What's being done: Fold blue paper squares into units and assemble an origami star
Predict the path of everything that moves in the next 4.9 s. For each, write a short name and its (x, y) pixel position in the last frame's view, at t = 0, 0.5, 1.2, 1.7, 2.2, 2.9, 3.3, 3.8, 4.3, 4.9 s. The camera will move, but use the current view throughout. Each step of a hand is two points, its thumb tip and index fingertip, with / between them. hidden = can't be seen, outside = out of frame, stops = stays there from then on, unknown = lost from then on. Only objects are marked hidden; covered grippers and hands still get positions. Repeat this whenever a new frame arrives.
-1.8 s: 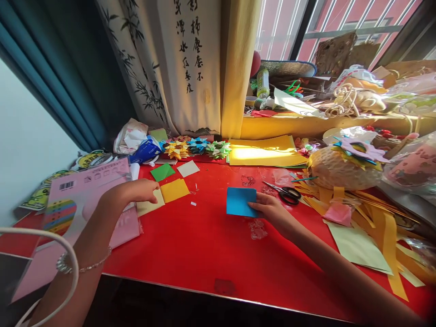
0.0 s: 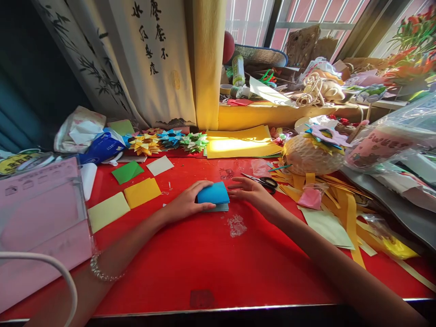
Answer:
bright blue paper squares: (213, 193) (213, 195) (214, 192) (213, 196) (213, 197) (212, 194) (213, 195) (212, 197) (214, 198) (227, 178)
left hand: (216, 205)/(215, 184) (215, 206)/(214, 184) (215, 205)/(216, 182) (215, 212)/(218, 184) (217, 213)/(216, 181) (214, 208)/(214, 180) (214, 205)/(213, 180) (213, 211)/(213, 182) (215, 215)/(217, 182) (209, 208)/(209, 180)
right hand: (232, 191)/(231, 180) (229, 193)/(226, 187) (226, 193)/(226, 183) (224, 197)/(224, 184) (225, 196)/(223, 184) (228, 196)/(223, 186) (228, 198)/(223, 186) (227, 201)/(222, 186) (225, 199)/(221, 188) (240, 186)/(241, 181)

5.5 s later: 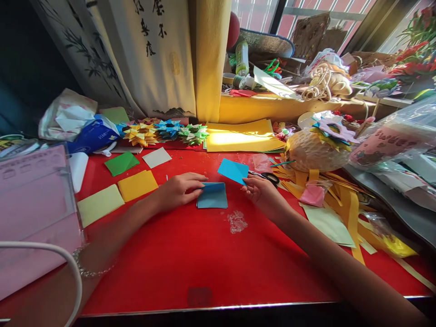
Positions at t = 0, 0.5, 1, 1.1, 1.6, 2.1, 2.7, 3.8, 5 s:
bright blue paper squares: (233, 171) (219, 185) (204, 170) (187, 169) stops
light blue paper square: (213, 195) (213, 195) (213, 195) (213, 195) (210, 193) (212, 195) (212, 193) (221, 182) (226, 185)
left hand: (204, 191)/(207, 192) (207, 193)/(217, 187) (195, 186)/(209, 180) (189, 177)/(194, 175) (210, 209)/(213, 197) (208, 204)/(211, 199) (205, 198)/(211, 198) (202, 193)/(213, 189) (218, 189)/(215, 178)
right hand: (243, 180)/(248, 177) (234, 182)/(227, 185) (226, 180)/(219, 178) (217, 195)/(210, 185) (219, 205)/(210, 197) (221, 200)/(211, 197) (220, 203)/(210, 198) (242, 170)/(231, 187) (230, 188)/(226, 186)

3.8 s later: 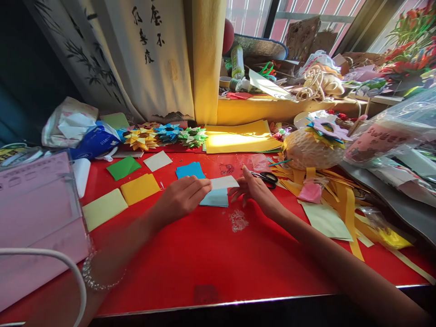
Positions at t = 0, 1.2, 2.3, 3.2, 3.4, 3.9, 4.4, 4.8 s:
light blue paper square: (222, 183) (226, 185) (225, 188) (224, 205) (233, 197) (224, 213) (213, 202) (187, 173)
left hand: (204, 194)/(214, 190) (219, 189)/(215, 179) (220, 192)/(218, 181) (221, 192)/(219, 195) (217, 186)/(214, 191) (221, 194)/(219, 199) (213, 186)/(209, 191) (187, 159)/(186, 166)
right hand: (241, 170)/(231, 188) (230, 188)/(226, 186) (230, 188)/(227, 189) (223, 199)/(224, 203) (232, 186)/(234, 194) (221, 203)/(227, 214) (220, 205)/(223, 220) (242, 174)/(240, 185)

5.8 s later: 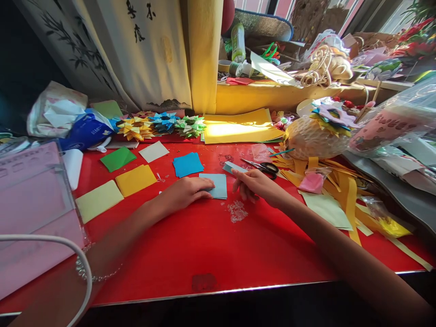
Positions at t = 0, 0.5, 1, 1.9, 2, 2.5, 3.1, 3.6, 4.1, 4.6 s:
light blue paper square: (214, 186) (214, 186) (223, 187) (221, 179) (221, 179) (222, 182) (223, 183) (220, 180) (219, 199) (221, 211)
left hand: (212, 195)/(216, 189) (210, 195)/(215, 192) (216, 195)/(220, 195) (219, 184)/(219, 173) (219, 184)/(219, 174) (221, 187)/(220, 177) (222, 188)/(222, 177) (216, 180)/(218, 174) (218, 181)/(217, 186) (222, 189)/(218, 194)
right hand: (232, 170)/(235, 193) (232, 171)/(233, 192) (228, 179)/(222, 182) (226, 180)/(221, 182) (226, 180)/(221, 182) (227, 180)/(224, 184) (227, 179)/(225, 186) (226, 179)/(224, 185) (223, 186)/(225, 194) (218, 196)/(221, 205)

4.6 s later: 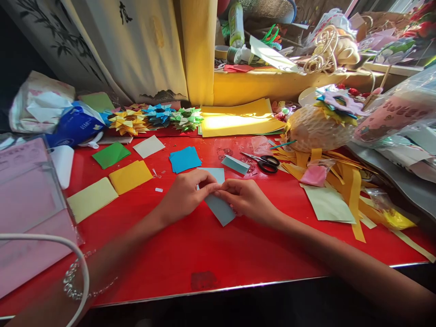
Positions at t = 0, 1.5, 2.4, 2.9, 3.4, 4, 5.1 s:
light blue paper square: (220, 208) (240, 158) stops
light blue paper square: (215, 175) (212, 183) (217, 176) (218, 175) (219, 178) (220, 181) (213, 194)
left hand: (220, 184)/(216, 190) (206, 189)/(209, 189) (216, 179)/(214, 180) (220, 183)/(218, 169) (219, 181)/(218, 173) (219, 185)/(220, 174) (218, 177)/(214, 180)
right hand: (217, 192)/(220, 201) (229, 173)/(233, 197) (226, 176)/(218, 177) (227, 172)/(228, 178) (226, 175)/(226, 180) (225, 175)/(228, 182) (225, 178)/(222, 185)

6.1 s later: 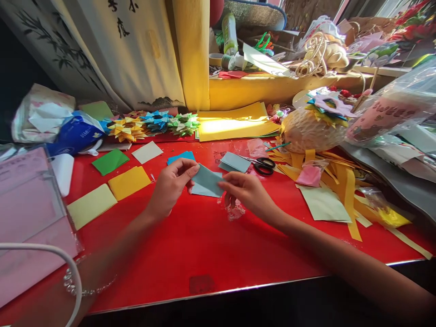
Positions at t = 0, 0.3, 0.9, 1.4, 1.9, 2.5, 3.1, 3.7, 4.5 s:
light blue paper square: (208, 179) (234, 148) stops
light blue paper square: (203, 190) (203, 190) (220, 187) (213, 180) (213, 176) (212, 179) (212, 181) (212, 183) (209, 200)
left hand: (200, 168)/(200, 170) (211, 197)/(213, 184) (208, 198)/(218, 192) (208, 179)/(207, 182) (213, 180)/(207, 167) (212, 181)/(210, 172) (212, 180)/(212, 174) (211, 179)/(212, 174) (214, 181)/(215, 186)
right hand: (222, 180)/(221, 188) (245, 152)/(242, 143) (220, 180)/(218, 187) (223, 175)/(214, 179) (224, 175)/(220, 177) (225, 176)/(219, 179) (224, 176)/(219, 181) (225, 177)/(218, 182) (219, 183)/(216, 189)

